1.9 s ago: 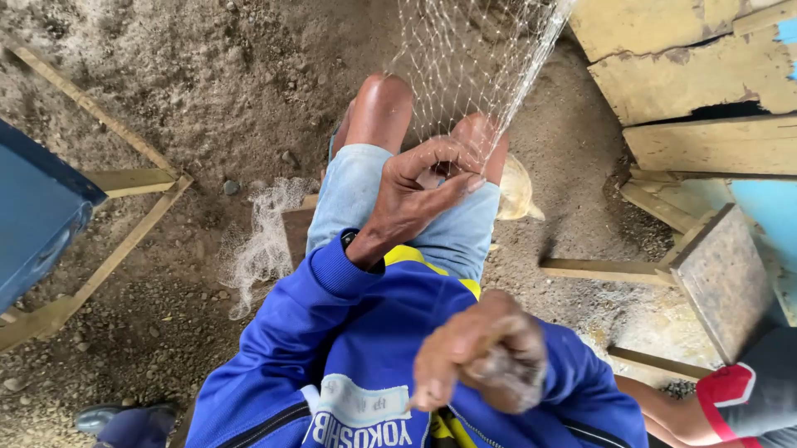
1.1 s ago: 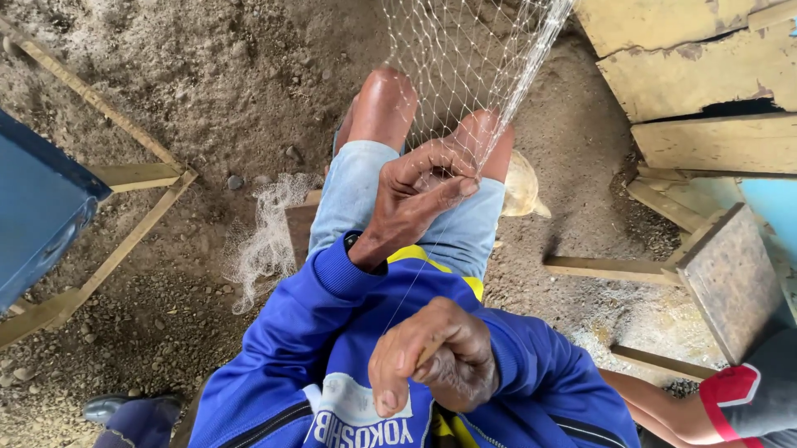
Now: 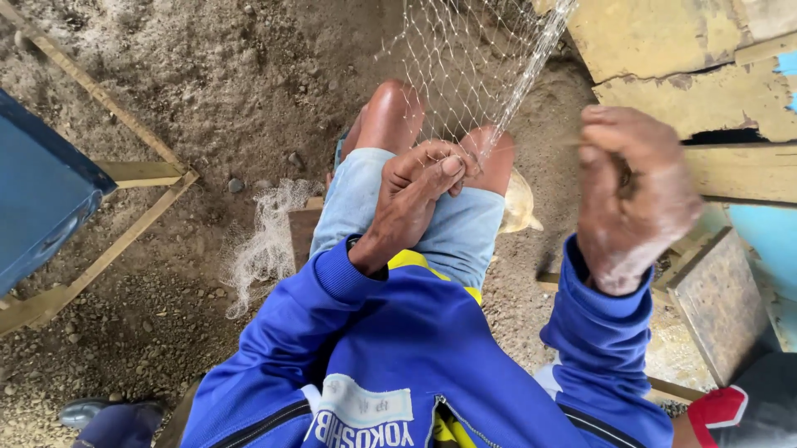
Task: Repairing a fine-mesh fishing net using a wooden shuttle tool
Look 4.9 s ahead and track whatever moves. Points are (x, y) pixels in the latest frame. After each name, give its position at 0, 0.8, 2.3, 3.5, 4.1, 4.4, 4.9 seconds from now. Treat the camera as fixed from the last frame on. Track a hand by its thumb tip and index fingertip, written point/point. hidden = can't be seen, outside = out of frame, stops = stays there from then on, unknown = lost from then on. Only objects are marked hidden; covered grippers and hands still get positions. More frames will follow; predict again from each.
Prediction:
wooden netting shuttle: (610, 156) (534, 241) (703, 281) (531, 156) (512, 147) (487, 155) (625, 205)
fine-mesh fishing net: (477, 68) (479, 71) (482, 77) (465, 72) (474, 71) (473, 71) (458, 61)
left hand: (454, 164)/(466, 171) (459, 161)/(475, 159) (470, 174)/(479, 177) (451, 169)/(457, 161) (458, 174)/(466, 172) (462, 179)/(466, 173) (454, 154)/(459, 154)
right hand: (596, 136)/(588, 140) (526, 248)/(513, 250) (679, 273)/(635, 286) (522, 156)/(525, 151) (500, 158)/(496, 153) (472, 180)/(474, 168) (639, 214)/(605, 190)

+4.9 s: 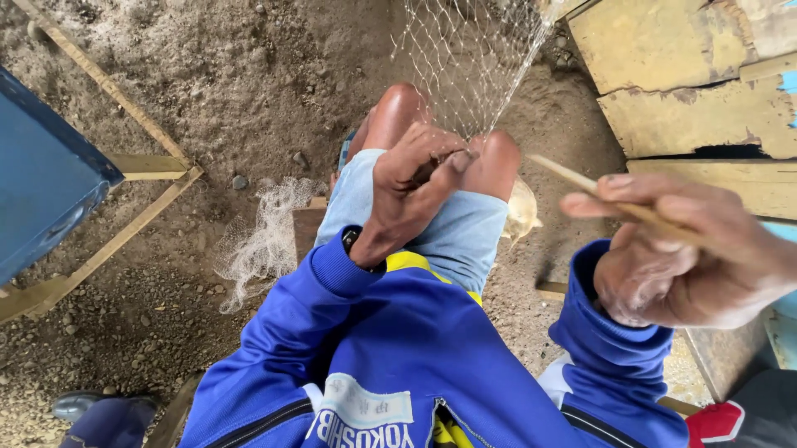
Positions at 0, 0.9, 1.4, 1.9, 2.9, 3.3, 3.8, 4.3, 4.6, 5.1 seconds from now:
wooden netting shuttle: (635, 212) (724, 308) (469, 347) (437, 347) (608, 160) (607, 173) (558, 313) (534, 291) (640, 126) (512, 165)
fine-mesh fishing net: (473, 65) (476, 75) (476, 79) (484, 84) (460, 70) (452, 72) (458, 70) stops
left hand: (466, 156)/(471, 157) (475, 178)/(470, 175) (475, 178)/(474, 173) (476, 186)/(470, 179) (438, 160)/(450, 166) (434, 157)/(444, 171) (446, 157)/(453, 158) (446, 152)/(454, 157) (450, 154)/(459, 161) (438, 157)/(449, 168)
right hand: (649, 221)/(615, 196) (760, 328)/(742, 305) (471, 355)/(456, 343) (438, 353)/(426, 341) (598, 123)/(591, 121) (599, 160)/(586, 167) (543, 311)/(545, 296) (528, 283)/(503, 269) (637, 141)/(634, 124) (509, 165)/(518, 158)

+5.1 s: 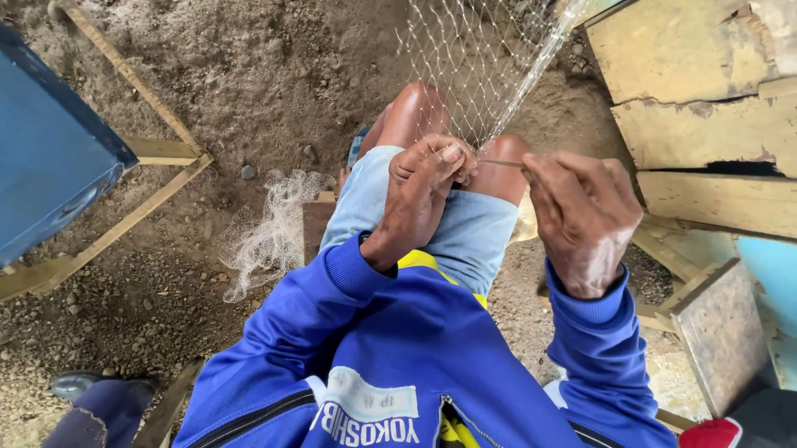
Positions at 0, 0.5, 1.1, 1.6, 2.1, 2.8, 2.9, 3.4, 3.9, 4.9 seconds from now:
wooden netting shuttle: (529, 165) (525, 164) (503, 159) (491, 158) (543, 162) (678, 156) (671, 189) (700, 133) (577, 124) (560, 118)
fine-mesh fishing net: (483, 68) (483, 73) (503, 65) (499, 65) (483, 58) (488, 65) (489, 64) (489, 65) (482, 67) (479, 73)
left hand: (456, 153)/(466, 165) (455, 155)/(465, 167) (472, 164)/(483, 163) (480, 161)/(480, 158) (460, 150)/(469, 147) (472, 158)/(475, 169) (471, 159)/(476, 167) (469, 159)/(472, 168) (461, 152)/(468, 162) (460, 154)/(467, 164)
right hand: (525, 166)/(535, 159) (522, 158)/(522, 152) (507, 162)/(509, 152) (497, 164)/(494, 150) (571, 161)/(534, 145) (772, 185)/(761, 147) (705, 236)/(697, 206) outside (547, 137)/(538, 140) (539, 128)/(531, 129)

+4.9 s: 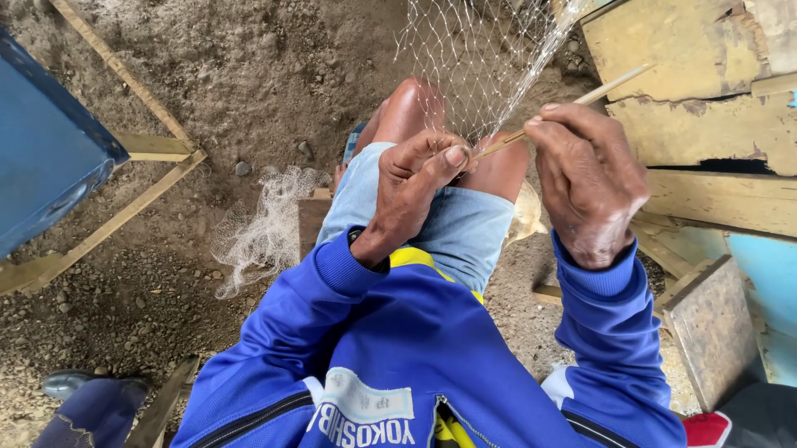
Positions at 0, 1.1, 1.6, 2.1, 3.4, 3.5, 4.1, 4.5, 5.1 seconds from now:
wooden netting shuttle: (560, 115) (672, 275) (559, 321) (711, 275) (458, 330) (455, 328) (449, 307) (435, 296) (435, 268)
fine-mesh fishing net: (479, 68) (502, 72) (493, 73) (494, 79) (499, 91) (499, 92) (504, 92) (513, 91) (515, 96)
left hand: (459, 150)/(466, 161) (483, 179)/(485, 170) (480, 179)/(482, 169) (481, 178)/(479, 178) (489, 184)/(481, 183) (490, 184)/(481, 184) (494, 187)/(486, 184) (502, 186)/(491, 184) (502, 201)/(494, 195)
right hand: (539, 124)/(531, 125) (736, 322)/(720, 285) (540, 321)/(542, 303) (775, 302)/(770, 246) (468, 334)/(455, 322) (469, 333)/(455, 323) (459, 316)/(443, 299) (435, 290)/(427, 277) (444, 275)/(436, 259)

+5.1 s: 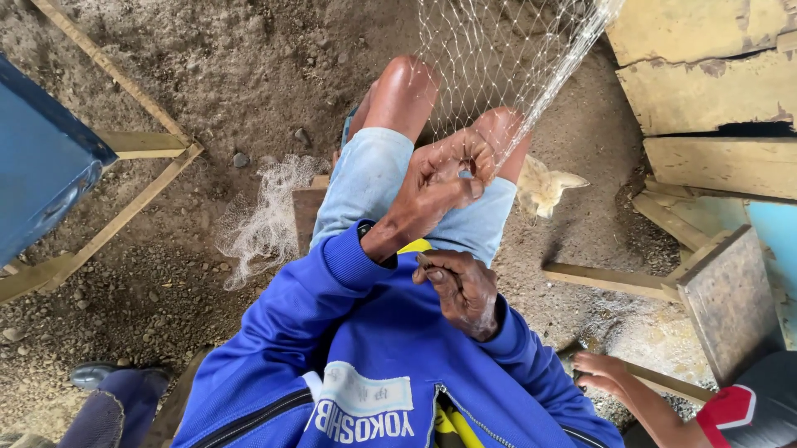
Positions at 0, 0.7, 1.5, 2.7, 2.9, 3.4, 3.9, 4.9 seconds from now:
wooden netting shuttle: (426, 261) (516, 232) (560, 162) (583, 147) (586, 147) (583, 150) (575, 152) (473, 219)
fine-mesh fishing net: (501, 72) (494, 68) (544, 37) (566, 23) (562, 23) (562, 33) (547, 38) (503, 48)
left hand: (492, 189)/(482, 182) (497, 169)/(488, 176) (507, 163)/(511, 108) (516, 47)/(515, 49) (511, 41)/(509, 46) (519, 96)/(521, 88) (504, 75)/(507, 76) (489, 146)/(491, 134)
right hand: (435, 267)/(427, 252) (542, 231)/(510, 205) (537, 132)/(533, 131) (549, 122)/(548, 123) (549, 124)/(546, 125) (548, 122)/(546, 124) (543, 122)/(546, 120) (453, 216)/(446, 203)

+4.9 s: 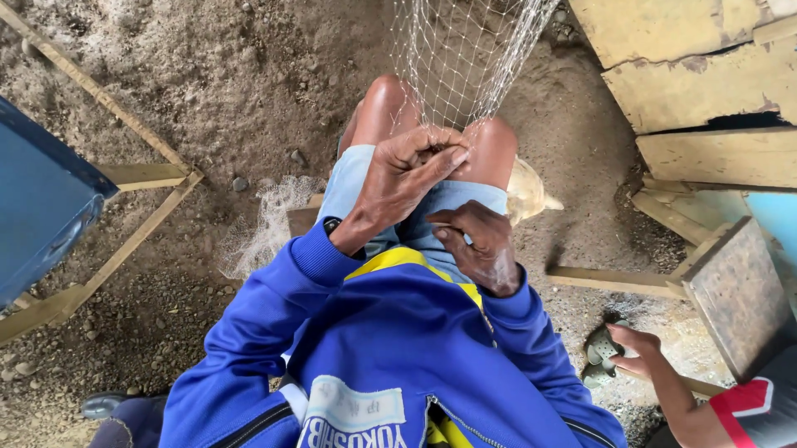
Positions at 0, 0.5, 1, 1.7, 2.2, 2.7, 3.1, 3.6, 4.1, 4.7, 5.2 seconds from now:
wooden netting shuttle: (455, 228) (426, 240) (438, 224) (452, 205) (442, 198) (445, 187) (550, 120) (521, 130) (487, 155) (479, 171) (508, 180)
fine-mesh fishing net: (467, 65) (455, 74) (448, 75) (437, 72) (447, 66) (470, 67) (451, 65) (440, 62) stops
left hand: (463, 157)/(465, 145) (455, 159)/(457, 152) (448, 153)/(452, 145) (441, 154)/(440, 139) (448, 157)/(446, 140) (455, 164)/(473, 161) (439, 149)/(455, 142) (440, 151)/(453, 143) (439, 156)/(451, 152) (446, 161)/(455, 151) (436, 157)/(445, 144)
right hand: (435, 226)/(427, 214) (418, 235)/(407, 228) (440, 231)/(429, 218) (453, 180)/(459, 173) (459, 173)/(462, 171) (496, 161)/(492, 154) (590, 130)/(629, 79) (502, 152)/(496, 150) (470, 135)/(461, 128) (478, 195)/(475, 176) (503, 187)/(513, 181)

